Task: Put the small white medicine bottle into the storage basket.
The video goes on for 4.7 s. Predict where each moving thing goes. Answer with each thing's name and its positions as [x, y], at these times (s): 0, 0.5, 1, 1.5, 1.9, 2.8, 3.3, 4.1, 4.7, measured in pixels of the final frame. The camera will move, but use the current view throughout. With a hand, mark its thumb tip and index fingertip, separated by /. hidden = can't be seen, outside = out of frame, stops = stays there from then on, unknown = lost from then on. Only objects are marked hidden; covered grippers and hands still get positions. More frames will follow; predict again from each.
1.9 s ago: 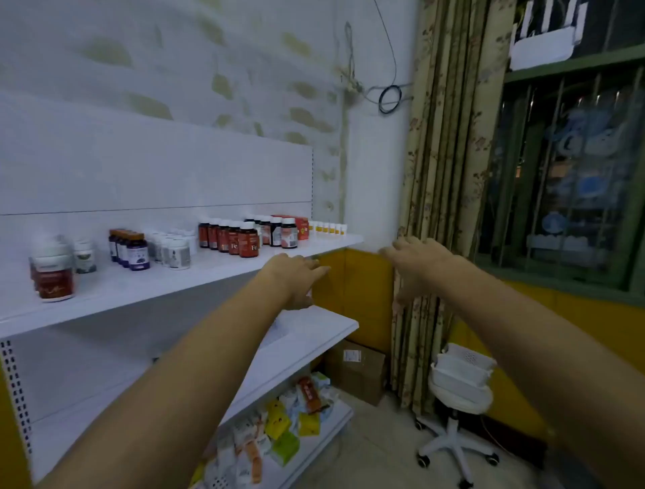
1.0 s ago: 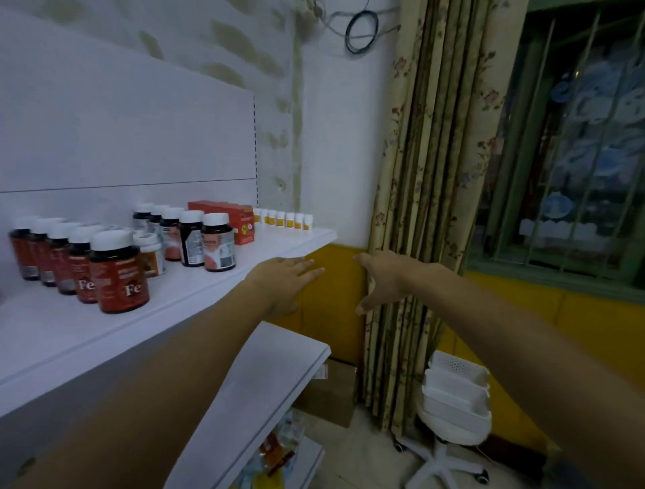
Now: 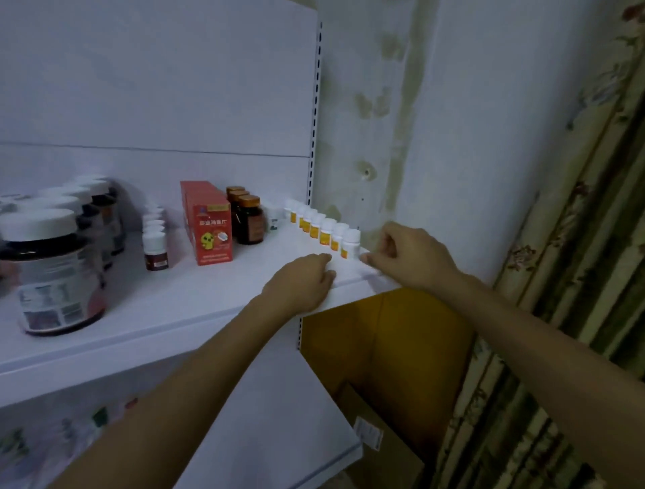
small white bottle with yellow label: [350, 244] [348, 242] [377, 244] [371, 241] [375, 240] [467, 363] outside outside outside
left hand: [331, 269]/[328, 253] [344, 264]/[335, 243] [378, 253]/[367, 241] [365, 234]/[362, 242] [376, 246]/[370, 226] [466, 383]/[476, 350] outside outside outside
right hand: [360, 253]/[383, 249] [339, 242]/[356, 249] [382, 244]/[373, 240] [387, 235]/[372, 243] [391, 236]/[381, 241] [486, 354]/[477, 365] outside outside outside

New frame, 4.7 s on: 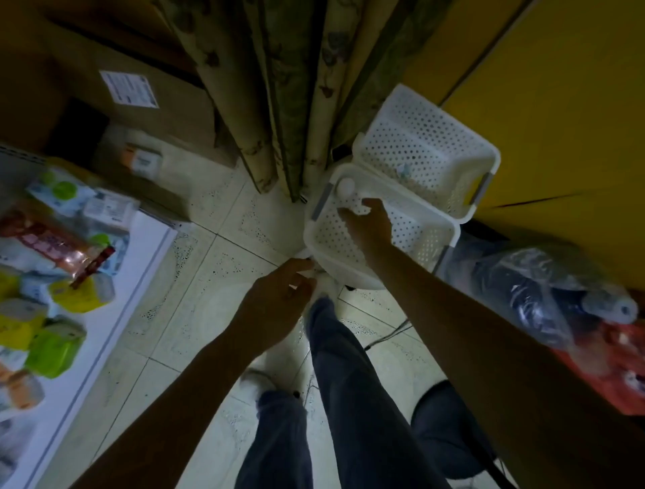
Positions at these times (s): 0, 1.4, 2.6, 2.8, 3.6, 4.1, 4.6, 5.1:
small white bottle with yellow label: hidden hidden hidden hidden hidden hidden [339, 422] [367, 212]

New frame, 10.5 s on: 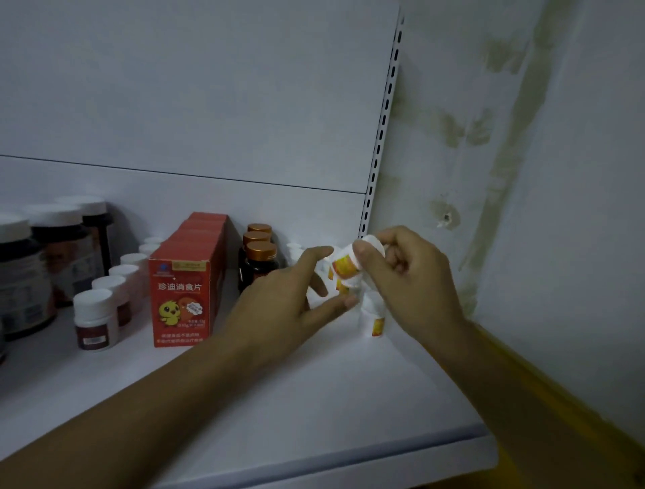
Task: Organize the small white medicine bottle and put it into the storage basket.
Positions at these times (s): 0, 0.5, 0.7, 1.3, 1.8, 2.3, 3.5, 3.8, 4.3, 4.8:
small white bottle with yellow label: [356, 258] [373, 312] [371, 307] [377, 309] [397, 252] [361, 298] [368, 294] stops
small white bottle with yellow label: [348, 283] [348, 283] [348, 283] [348, 283] [348, 283] [348, 283] [393, 313] [391, 320] [396, 323] [371, 248]
left hand: [357, 296]/[345, 247] [374, 333]/[372, 293] [367, 326]/[367, 286] [371, 319]/[373, 288] [355, 330]/[352, 300] [350, 332]/[349, 311] [375, 330]/[380, 288] [380, 336]/[382, 292] [382, 347]/[379, 296] [360, 326]/[352, 321]
right hand: [357, 238]/[364, 250] [394, 307]/[372, 299] [384, 296]/[374, 299] [385, 300]/[379, 283] [389, 236]/[409, 237] [341, 285]/[372, 287] [397, 304]/[381, 292] [393, 311]/[377, 298] [392, 304]/[384, 296] [352, 236]/[370, 242]

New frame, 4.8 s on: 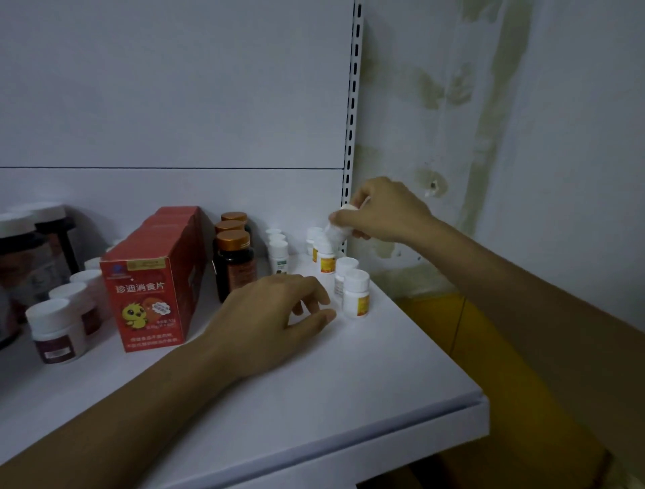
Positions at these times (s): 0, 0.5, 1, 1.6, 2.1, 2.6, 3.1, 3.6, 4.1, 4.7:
small white bottle with yellow label: [341, 225] [335, 262] [341, 258] stops
small white bottle with yellow label: [326, 256] [326, 256] [319, 255] [322, 281] [343, 314] [351, 312] [356, 308] [393, 225] [329, 246] [330, 255]
left hand: [337, 309]/[333, 304] [335, 316]/[336, 307] [334, 313]/[331, 309] [344, 296]/[328, 266] [355, 318]/[354, 276] [356, 318]/[355, 269] [357, 316]/[360, 266] [365, 335]/[355, 267] [335, 313]/[330, 300] [334, 311]/[332, 300]
right hand: [328, 214]/[348, 219] [316, 256]/[351, 251] [318, 240]/[342, 236] [365, 270]/[371, 262] [364, 287]/[360, 284] [377, 293]/[357, 280] [379, 296]/[361, 277] [402, 225]/[409, 215] [317, 238]/[339, 232] [307, 239]/[334, 234]

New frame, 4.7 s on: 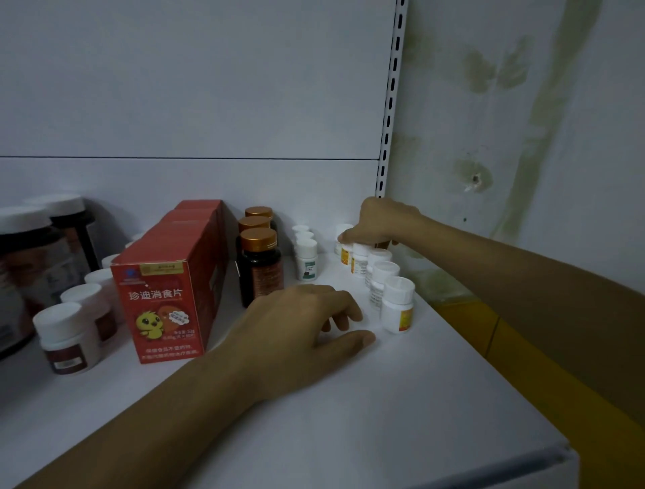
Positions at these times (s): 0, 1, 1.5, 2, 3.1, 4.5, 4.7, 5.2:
small white bottle with yellow label: [350, 249] [368, 258] [422, 337] [406, 336] [364, 206] [370, 250] stops
small white bottle with yellow label: [343, 238] [343, 238] [343, 238] [343, 238] [343, 238] [437, 305] [427, 328] [424, 332]
left hand: [376, 329]/[370, 312] [366, 284]/[357, 254] [392, 352]/[390, 293] [404, 352]/[404, 306] [366, 325]/[364, 318] [420, 340]/[409, 257] [414, 349]/[418, 297] [407, 350]/[411, 299]
right hand: [337, 238]/[367, 233] [378, 252]/[373, 243] [430, 370]/[428, 318] [388, 360]/[402, 321] [353, 194]/[370, 199] [472, 309]/[451, 294] [451, 325]/[438, 310] [463, 347]/[429, 309]

